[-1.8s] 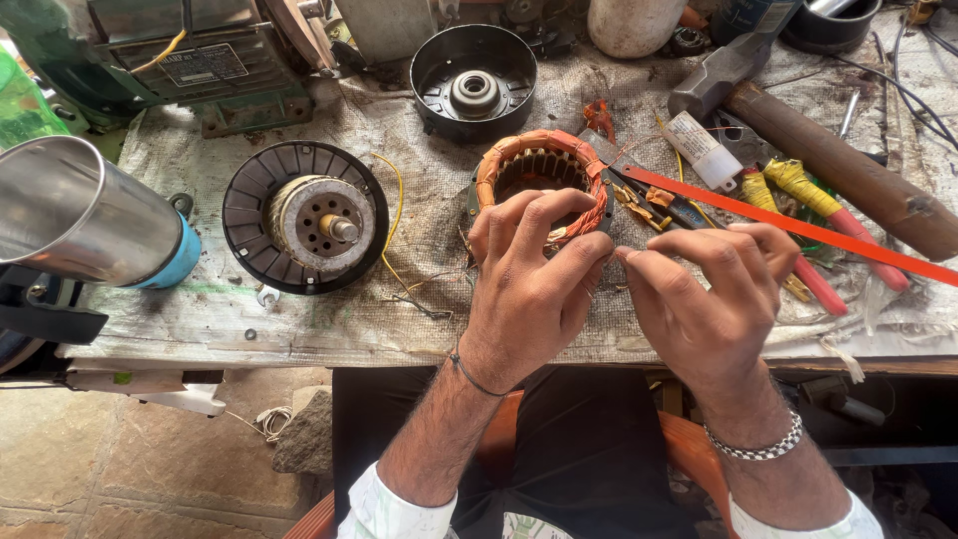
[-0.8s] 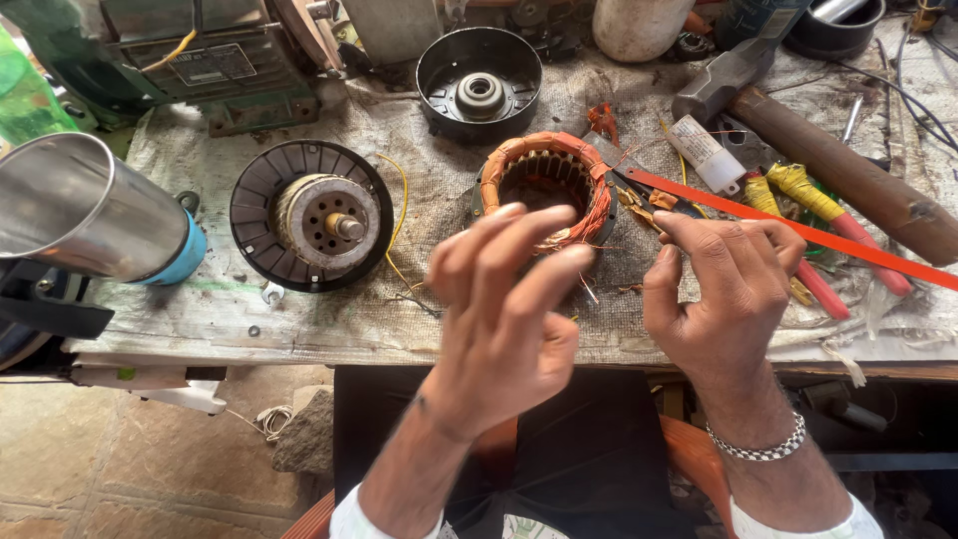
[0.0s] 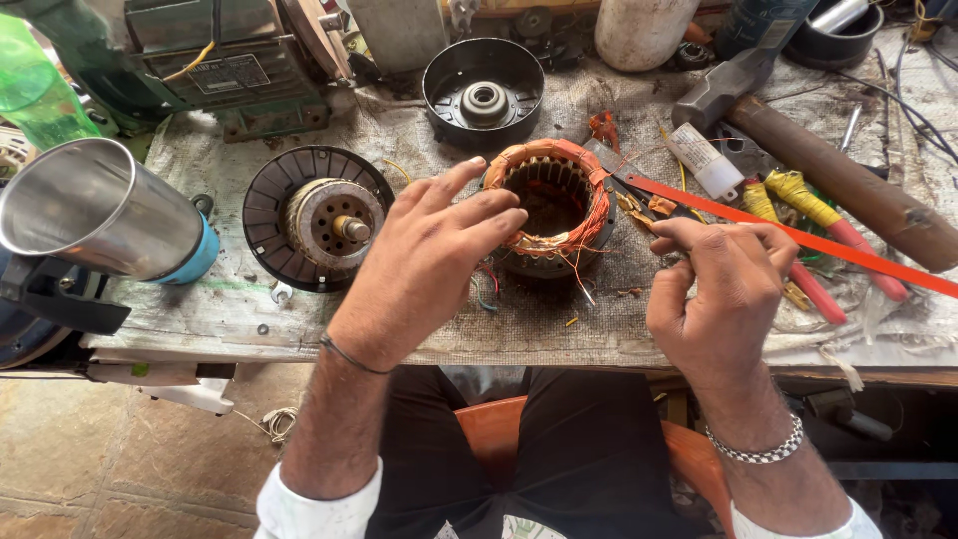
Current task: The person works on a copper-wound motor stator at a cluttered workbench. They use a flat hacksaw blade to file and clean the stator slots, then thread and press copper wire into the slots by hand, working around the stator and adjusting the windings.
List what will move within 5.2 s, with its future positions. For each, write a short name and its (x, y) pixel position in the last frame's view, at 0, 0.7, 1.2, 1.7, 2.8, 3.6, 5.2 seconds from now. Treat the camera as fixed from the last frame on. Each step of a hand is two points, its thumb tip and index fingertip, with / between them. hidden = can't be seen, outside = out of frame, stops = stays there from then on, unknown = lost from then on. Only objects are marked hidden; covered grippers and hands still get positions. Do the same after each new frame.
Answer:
orange hacksaw blade: (804, 240) (804, 240) (804, 240) (804, 240) (804, 240) (804, 240) (756, 269)
left hand: (474, 256)/(516, 218) (516, 246)/(536, 228) (565, 259)/(573, 224) (581, 276)/(603, 245) (615, 287)/(618, 269) (618, 287)/(619, 276) (595, 254)/(594, 229)
right hand: (687, 260)/(662, 235) (686, 254)/(663, 224) (601, 297)/(590, 282) (603, 288)/(616, 273) (674, 276)/(702, 255) (738, 228)/(732, 231) (779, 307)/(793, 251)

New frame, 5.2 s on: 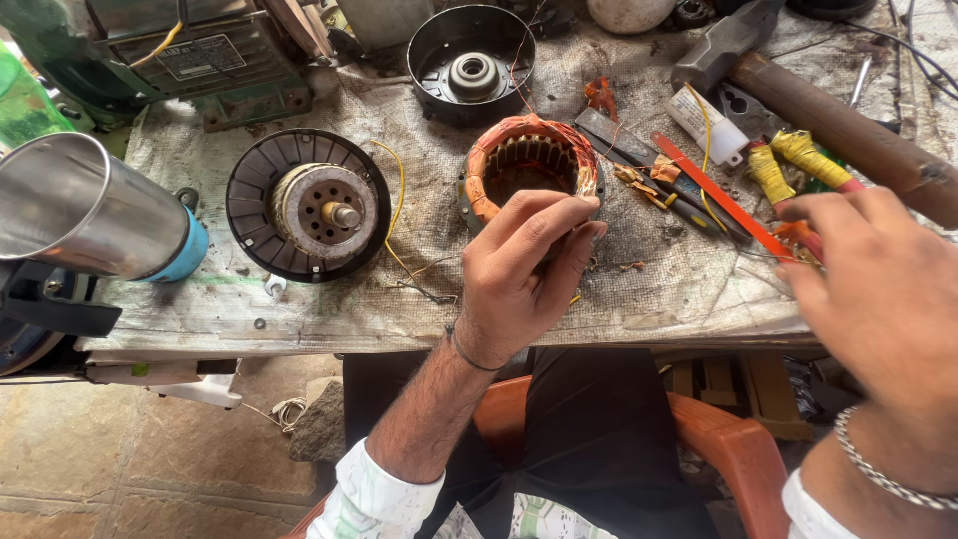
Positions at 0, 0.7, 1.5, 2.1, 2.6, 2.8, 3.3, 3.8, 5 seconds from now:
orange hacksaw blade: (760, 235) (765, 232) (644, 218) (504, 201) (451, 231) (431, 242) hidden hidden (531, 123)
left hand: (595, 228)/(594, 203) (598, 235)/(603, 213) (590, 248)/(602, 223) (598, 259)/(608, 231) (591, 274)/(599, 236) (591, 276)/(599, 236) (591, 283)/(598, 260) (592, 274)/(562, 189) (591, 270)/(551, 177)
right hand: (784, 273)/(798, 215) (824, 291)/(843, 245) (912, 271)/(930, 240) (636, 245)/(637, 230) (637, 256)/(622, 234) (634, 263)/(621, 243) (635, 266)/(626, 248) (622, 276)/(600, 260) (650, 252)/(632, 230)

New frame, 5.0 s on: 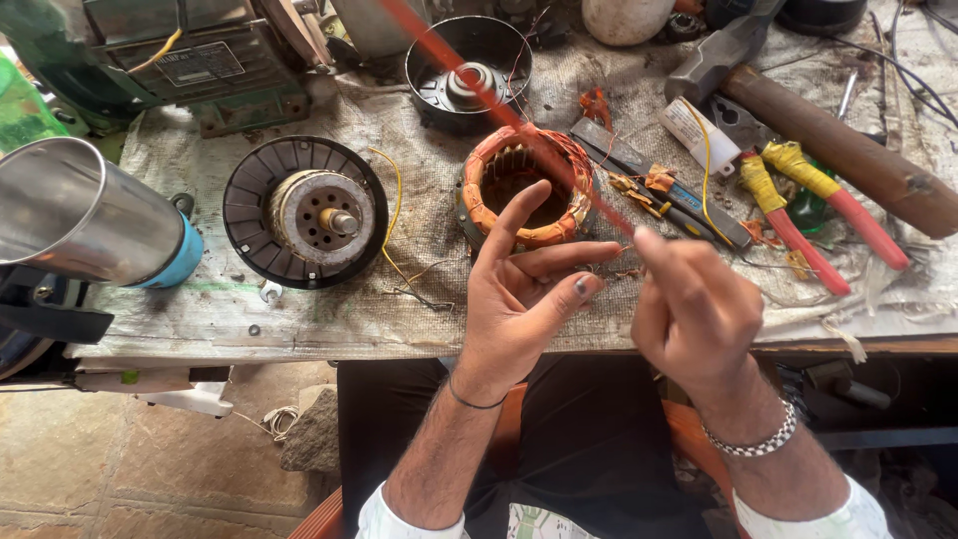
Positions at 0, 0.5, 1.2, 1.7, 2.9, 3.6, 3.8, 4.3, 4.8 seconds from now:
orange hacksaw blade: (527, 132) (536, 124) (504, 128) (499, 138) hidden (540, 125) (495, 161) (489, 147) (482, 167)
left hand: (587, 277)/(547, 185) (586, 279)/(544, 179) (590, 279)/(548, 175) (587, 277)/(543, 174) (580, 278)/(522, 170) stops
right hand: (645, 260)/(627, 238) (651, 262)/(633, 238) (654, 255)/(632, 227) (658, 249)/(643, 224) (647, 266)/(627, 250) (662, 248)/(645, 213) (660, 255)/(630, 229) (659, 251)/(632, 222) (652, 250)/(630, 228)

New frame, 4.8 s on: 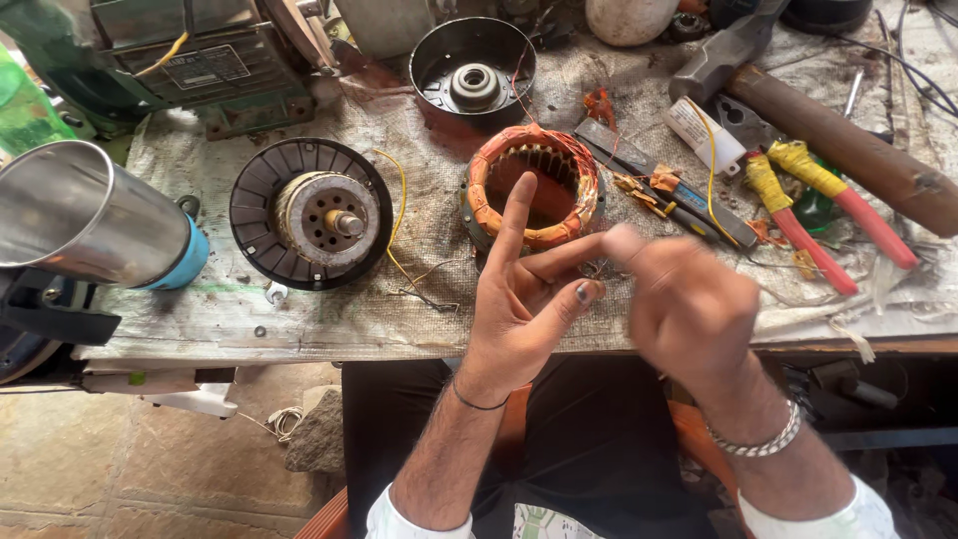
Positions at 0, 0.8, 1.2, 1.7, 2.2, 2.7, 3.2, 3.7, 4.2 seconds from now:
orange hacksaw blade: (486, 168) (503, 119) (445, 263) (475, 213) (505, 160) (533, 113) (573, 108) (464, 195) hidden
right hand: (657, 251)/(634, 228) (655, 253)/(636, 230) (640, 264)/(618, 250) (647, 269)/(619, 253) (646, 263)/(616, 250) (662, 255)/(646, 231) (666, 241)/(651, 217) (651, 262)/(621, 235) (643, 267)/(609, 250)

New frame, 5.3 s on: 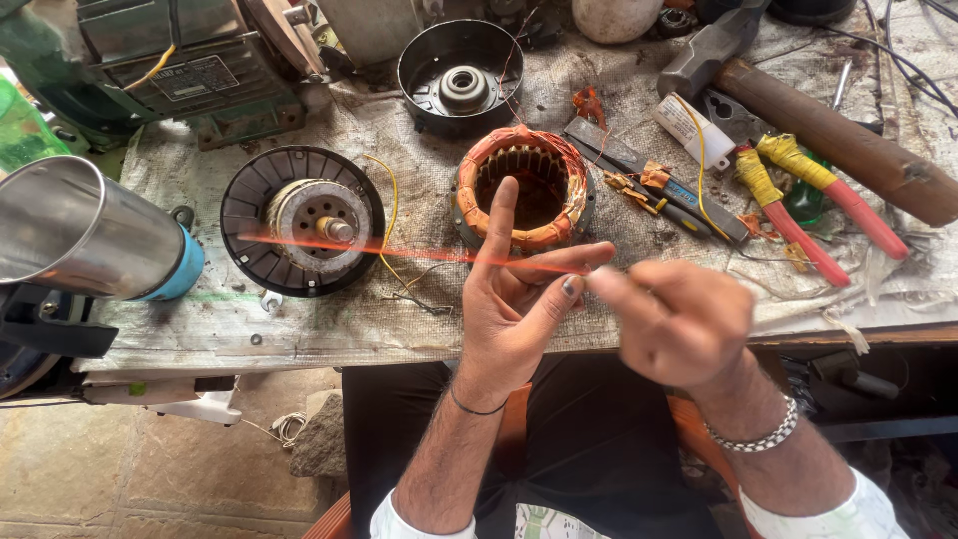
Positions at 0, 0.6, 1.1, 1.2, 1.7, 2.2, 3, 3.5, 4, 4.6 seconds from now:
orange hacksaw blade: (434, 255) (449, 208) (498, 145) (503, 132) (443, 315) (458, 268) (459, 241) (437, 230) (438, 221) (463, 183)
left hand: (571, 275)/(508, 179) (574, 276)/(502, 179) (569, 278)/(496, 205) (564, 279)/(495, 214) (574, 278)/(538, 226) (583, 278)/(540, 226) (551, 267)/(498, 219) (545, 261)/(491, 199) (550, 261)/(487, 189) (549, 265)/(481, 186)
right hand: (632, 272)/(604, 257) (624, 270)/(595, 258) (657, 254)/(648, 230) (660, 248)/(655, 224) (606, 267)/(607, 247) (613, 259)/(618, 252) (632, 263)/(632, 250) (608, 273)/(573, 256) (614, 270)/(579, 252) (631, 257)/(596, 232)

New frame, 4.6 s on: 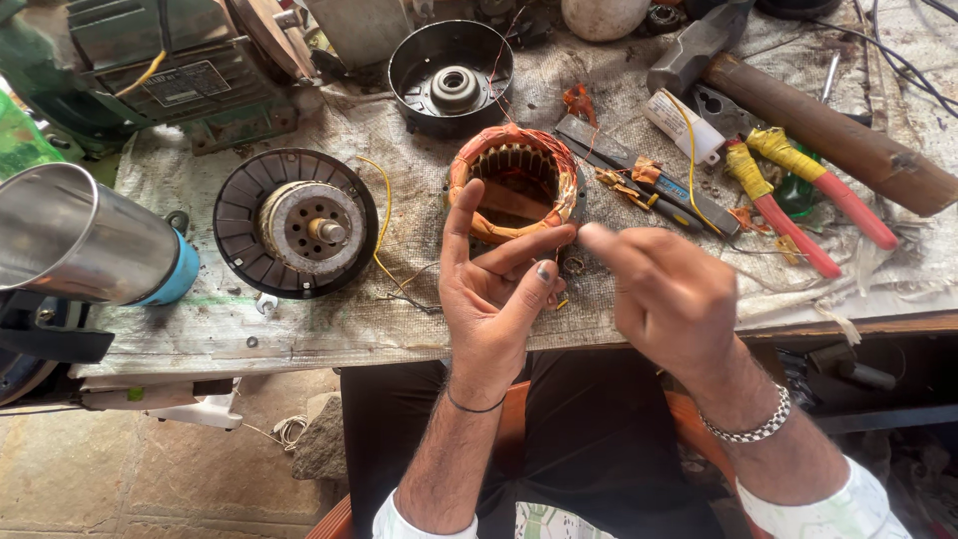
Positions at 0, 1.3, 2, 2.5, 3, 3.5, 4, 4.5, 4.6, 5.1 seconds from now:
orange hacksaw blade: (457, 183) (434, 228) (442, 211) (427, 226) (449, 195) (473, 162) (469, 185) stops
left hand: (544, 263)/(475, 185) (540, 262)/(475, 195) (551, 267)/(489, 188) (544, 263)/(486, 191) (548, 262)/(486, 189) (548, 263)/(488, 190) (548, 263)/(489, 189) (560, 262)/(501, 184) (563, 263)/(502, 185) (573, 263)/(513, 182)
right hand: (625, 254)/(590, 229) (605, 271)/(566, 254) (618, 253)/(583, 230) (614, 266)/(581, 251) (611, 268)/(576, 253) (627, 255)/(584, 234) (624, 259)/(586, 240) (616, 264)/(584, 245) (620, 259)/(588, 237) (632, 252)/(603, 233)

